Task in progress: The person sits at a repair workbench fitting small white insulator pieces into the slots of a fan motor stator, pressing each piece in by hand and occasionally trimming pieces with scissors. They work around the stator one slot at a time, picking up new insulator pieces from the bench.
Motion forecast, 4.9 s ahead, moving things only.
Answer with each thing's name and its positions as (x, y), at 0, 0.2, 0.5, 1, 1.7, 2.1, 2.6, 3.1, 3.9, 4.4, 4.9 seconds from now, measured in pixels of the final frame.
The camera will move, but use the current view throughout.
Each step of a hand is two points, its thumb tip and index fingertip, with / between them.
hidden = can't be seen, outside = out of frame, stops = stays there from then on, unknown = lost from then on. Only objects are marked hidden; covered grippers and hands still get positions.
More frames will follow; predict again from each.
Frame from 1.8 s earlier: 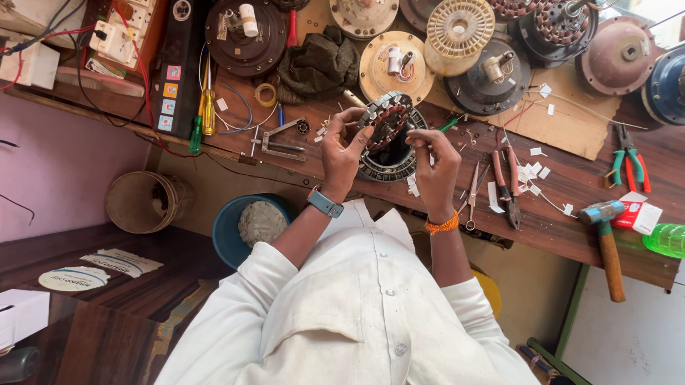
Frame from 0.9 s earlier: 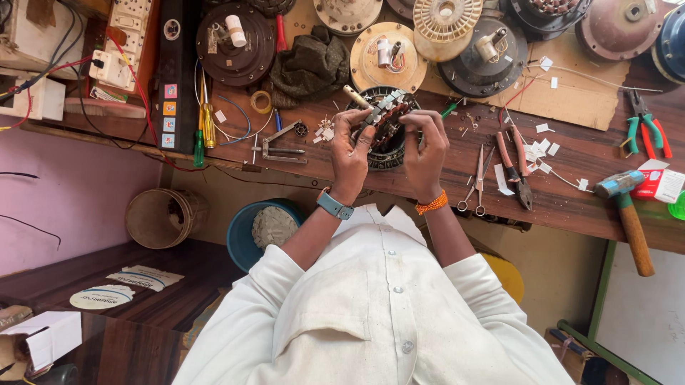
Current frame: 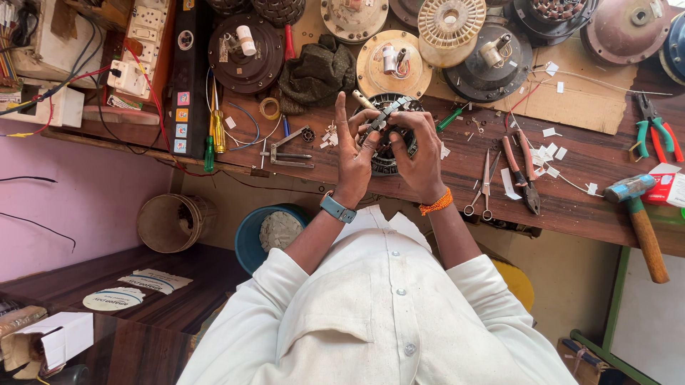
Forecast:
small white insulator piece: hidden hidden hidden (394, 135) (393, 162) (395, 161) (391, 162) (395, 158) (403, 151) (400, 162) (397, 162)
left hand: (382, 126)/(341, 83) (380, 124)/(346, 86) (376, 126)/(333, 89) (372, 127)/(333, 91) (388, 160)/(372, 120) (389, 165)/(389, 148) (394, 161)/(393, 159) (398, 156)/(397, 149) (400, 159)/(408, 146) (395, 164)/(400, 159) (395, 162)/(394, 160)
right hand: (389, 128)/(393, 111) (382, 131)/(389, 119) (377, 134)/(381, 120) (391, 137)/(400, 140) (410, 161)/(397, 155) (395, 167)/(396, 160) (390, 170)/(393, 168) (396, 158)/(398, 152) (406, 159)/(411, 151) (406, 165)/(408, 158) (405, 166)/(406, 154)

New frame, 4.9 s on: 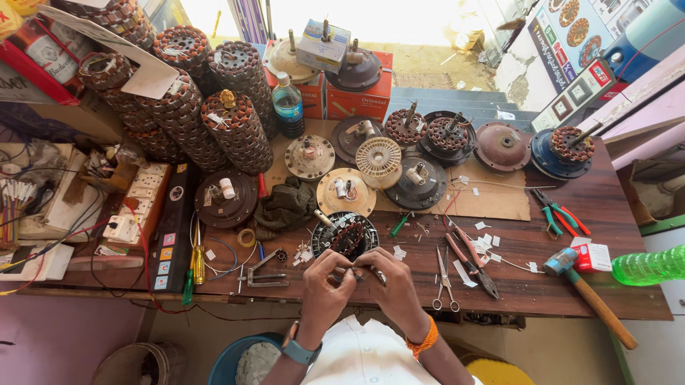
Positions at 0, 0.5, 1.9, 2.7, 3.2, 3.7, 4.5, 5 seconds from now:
small white insulator piece: (353, 268) (438, 244) (377, 269) (365, 271) (367, 286) (374, 286) (364, 280) hidden
left hand: (351, 269)/(350, 267) (352, 265)/(355, 264) (357, 254)/(360, 250) (358, 275)/(358, 265) (367, 288)/(368, 280) (367, 287)/(369, 278) (358, 282)/(356, 278) (369, 276)/(363, 271)
right hand: (361, 271)/(359, 261) (439, 249)/(440, 245) (383, 268)/(379, 263) (367, 275)/(370, 266) (371, 286)/(375, 283) (375, 282)/(382, 280) (366, 281)/(370, 273) (372, 273)/(372, 269)

